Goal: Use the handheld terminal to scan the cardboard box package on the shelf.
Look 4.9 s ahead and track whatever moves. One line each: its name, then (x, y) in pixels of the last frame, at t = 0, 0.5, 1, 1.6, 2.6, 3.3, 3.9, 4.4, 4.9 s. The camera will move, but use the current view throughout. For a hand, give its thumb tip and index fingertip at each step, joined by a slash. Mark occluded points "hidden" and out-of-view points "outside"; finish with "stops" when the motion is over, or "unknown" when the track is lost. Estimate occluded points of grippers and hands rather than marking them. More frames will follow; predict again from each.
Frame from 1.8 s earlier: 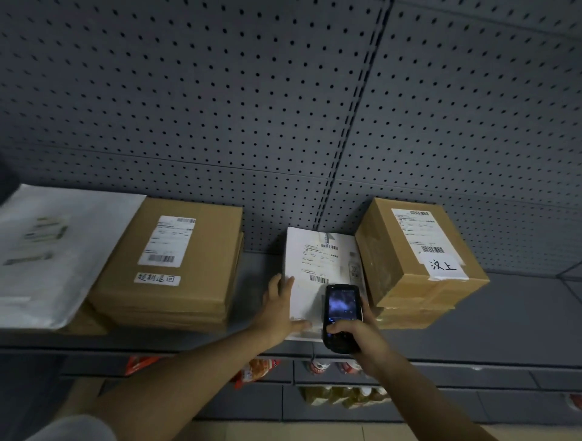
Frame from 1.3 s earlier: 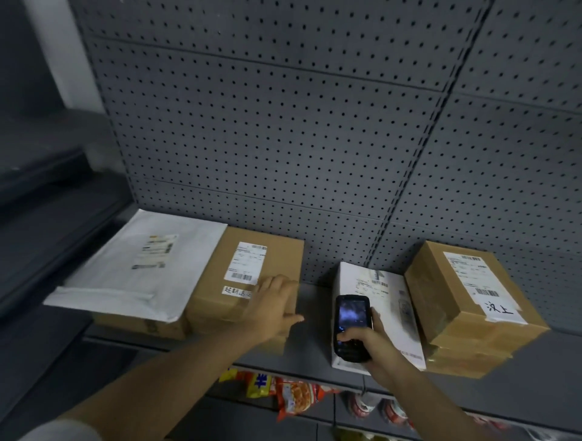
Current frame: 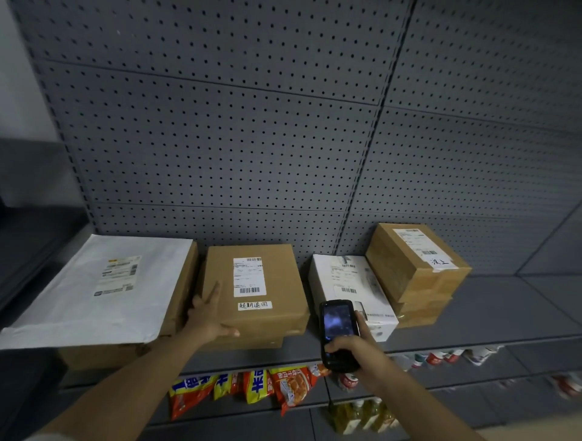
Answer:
black handheld terminal: (339, 334) (326, 328) (304, 320) (306, 325) (333, 318) (381, 306) (410, 298) (411, 299) (372, 287)
flat brown cardboard box: (255, 286) (261, 286) (281, 251) (285, 253) (307, 250) (344, 260) (357, 269) stops
left hand: (241, 334)/(217, 277) (248, 336)/(222, 281) (256, 311)/(237, 258) (255, 314)/(244, 260) (279, 306)/(270, 255) (334, 305)/(314, 255) (360, 307)/(331, 267) (365, 309)/(332, 267) (318, 317)/(293, 275)
right hand: (327, 354)/(329, 317) (312, 346)/(309, 316) (296, 343)/(285, 300) (298, 349)/(289, 301) (326, 338)/(314, 298) (374, 323)/(364, 291) (408, 311)/(389, 288) (411, 314)/(392, 290) (368, 301)/(355, 282)

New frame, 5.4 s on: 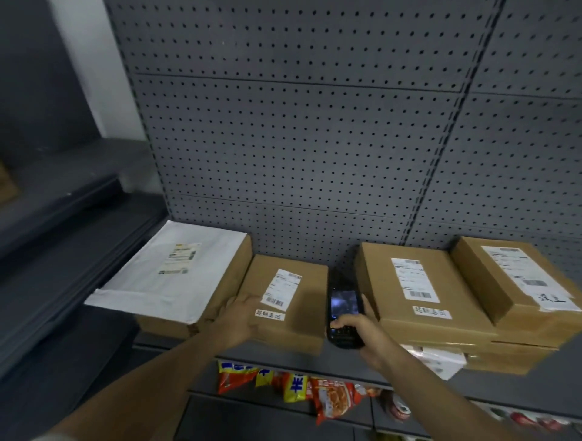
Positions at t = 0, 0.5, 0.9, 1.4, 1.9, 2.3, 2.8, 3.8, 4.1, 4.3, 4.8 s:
black handheld terminal: (345, 316) (310, 340) (317, 343) (321, 348) (322, 352) (317, 344) (305, 284) (293, 273) (297, 278) (304, 283) (345, 285)
flat brown cardboard box: (282, 296) (280, 297) (282, 298) (290, 314) (291, 316) (296, 309) (294, 219) (315, 197) (321, 199) (326, 199) (349, 197)
left hand: (261, 326)/(262, 294) (252, 335)/(259, 303) (260, 337)/(263, 305) (263, 351)/(266, 315) (260, 361)/(261, 299) (268, 356)/(262, 295) (272, 283)/(243, 230) (276, 255)/(263, 209) (282, 261)/(268, 212) (288, 264)/(274, 213) (317, 263)/(301, 207)
right hand: (330, 328)/(340, 302) (295, 353)/(309, 319) (303, 357)/(317, 323) (305, 360)/(322, 327) (306, 366)/(323, 330) (300, 359)/(318, 319) (288, 301)/(299, 262) (275, 290)/(283, 246) (278, 297)/(288, 250) (285, 302)/(294, 255) (326, 307)/(337, 257)

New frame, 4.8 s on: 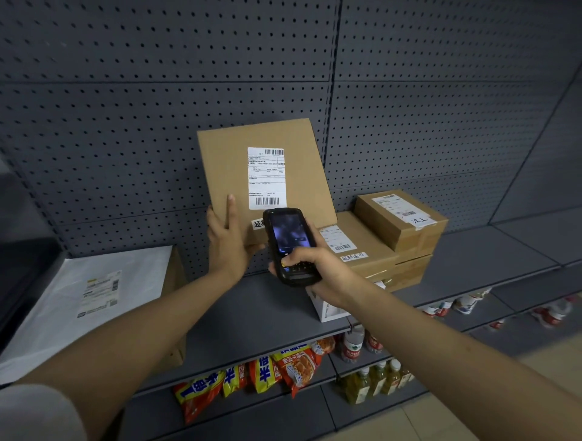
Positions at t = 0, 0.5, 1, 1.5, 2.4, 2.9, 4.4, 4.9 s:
black handheld terminal: (291, 245) (368, 235) (393, 225) (379, 213) (172, 276) (132, 310) (226, 336) (275, 331)
flat brown cardboard box: (266, 182) (318, 211) (328, 226) (334, 226) stops
white padded mailer: (91, 305) (91, 305) (91, 305) (91, 305) (107, 305) (106, 304) (175, 290) (216, 285)
left hand: (259, 242)/(230, 196) (327, 242)/(293, 204) (357, 247)/(318, 218) (354, 252)/(317, 219) (115, 304)/(92, 290) (50, 316)/(36, 311) (153, 346)/(140, 324) (196, 335)/(181, 312)
right hand: (282, 265)/(277, 226) (359, 250)/(365, 212) (388, 236)/(385, 210) (374, 225)/(366, 203) (161, 292)/(159, 266) (116, 330)/(125, 295) (230, 371)/(200, 314) (282, 365)/(247, 307)

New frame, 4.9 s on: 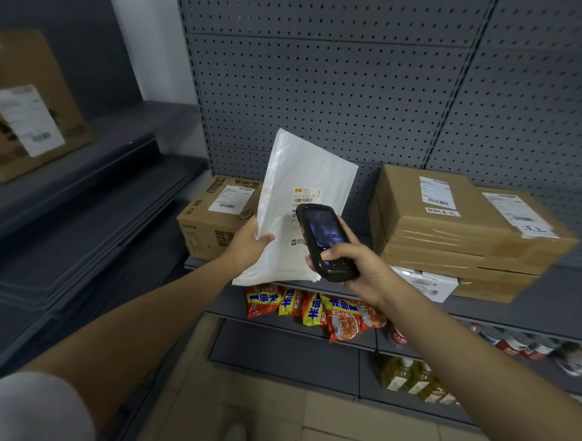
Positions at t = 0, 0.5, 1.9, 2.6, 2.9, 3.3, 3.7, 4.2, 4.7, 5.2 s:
black handheld terminal: (326, 241) (345, 242) (482, 204) (464, 202) (446, 184) (379, 173) (298, 213) (253, 211) (252, 215) (248, 224)
white padded mailer: (296, 207) (308, 202) (424, 199) (437, 198) stops
left hand: (273, 234)/(268, 217) (284, 226)/(279, 211) (400, 190)/(393, 189) (375, 176)/(372, 187) (336, 173)/(338, 179) (289, 180)/(290, 180) (231, 224)/(233, 219) (214, 214)/(215, 205) (208, 232)/(206, 192) (218, 240)/(202, 199)
right hand: (322, 261)/(312, 220) (342, 264)/(331, 223) (461, 206)/(482, 187) (444, 203)/(471, 186) (425, 191)/(454, 169) (362, 187)/(381, 154) (279, 225)/(308, 193) (237, 219)/(255, 199) (237, 221)/(257, 204) (233, 226)/(249, 212)

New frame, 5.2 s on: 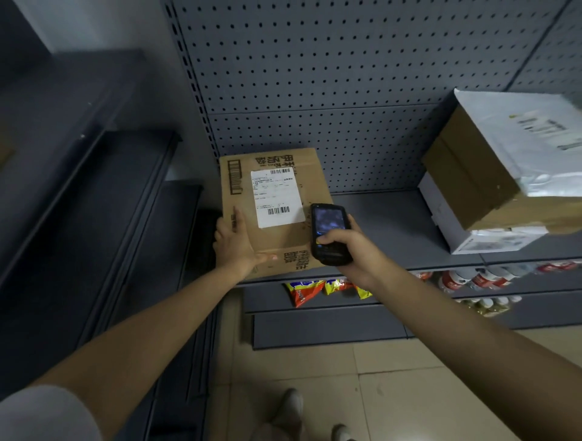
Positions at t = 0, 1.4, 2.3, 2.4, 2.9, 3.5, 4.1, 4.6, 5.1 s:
black handheld terminal: (331, 233) (460, 330) (500, 336) (507, 339) (508, 334) (486, 293) (450, 227) (442, 211) (441, 212)
printed cardboard carton: (276, 207) (346, 217) (357, 213) (358, 213) (352, 212) (367, 210) (385, 197) stops
left hand: (279, 256)/(234, 204) (359, 311)/(320, 258) (386, 302)/(340, 247) (387, 301)/(341, 246) (385, 299)/(341, 244) (413, 280)/(351, 227) (416, 234)/(369, 190) (411, 232)/(373, 188) (407, 233)/(374, 187)
right hand: (316, 242)/(320, 213) (464, 363)/(427, 293) (507, 372)/(463, 298) (514, 370)/(474, 298) (515, 366)/(475, 295) (477, 320)/(472, 254) (436, 244)/(445, 202) (432, 224)/(431, 196) (430, 227)/(437, 197)

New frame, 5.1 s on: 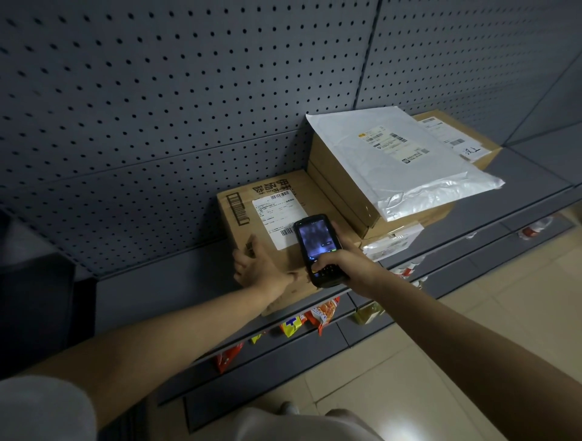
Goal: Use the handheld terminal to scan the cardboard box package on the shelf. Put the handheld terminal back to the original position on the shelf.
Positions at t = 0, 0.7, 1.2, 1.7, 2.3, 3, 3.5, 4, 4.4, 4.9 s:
black handheld terminal: (321, 248) (365, 227) (572, 233) outside outside outside outside outside outside outside
printed cardboard carton: (280, 225) (279, 247) (279, 247) (279, 247) hidden hidden hidden hidden hidden hidden
left hand: (298, 275)/(253, 232) (304, 178)/(270, 139) (463, 171)/(450, 129) outside outside outside outside outside outside outside
right hand: (314, 269)/(315, 232) (368, 254)/(352, 191) (569, 267)/(554, 185) outside outside outside outside outside outside outside

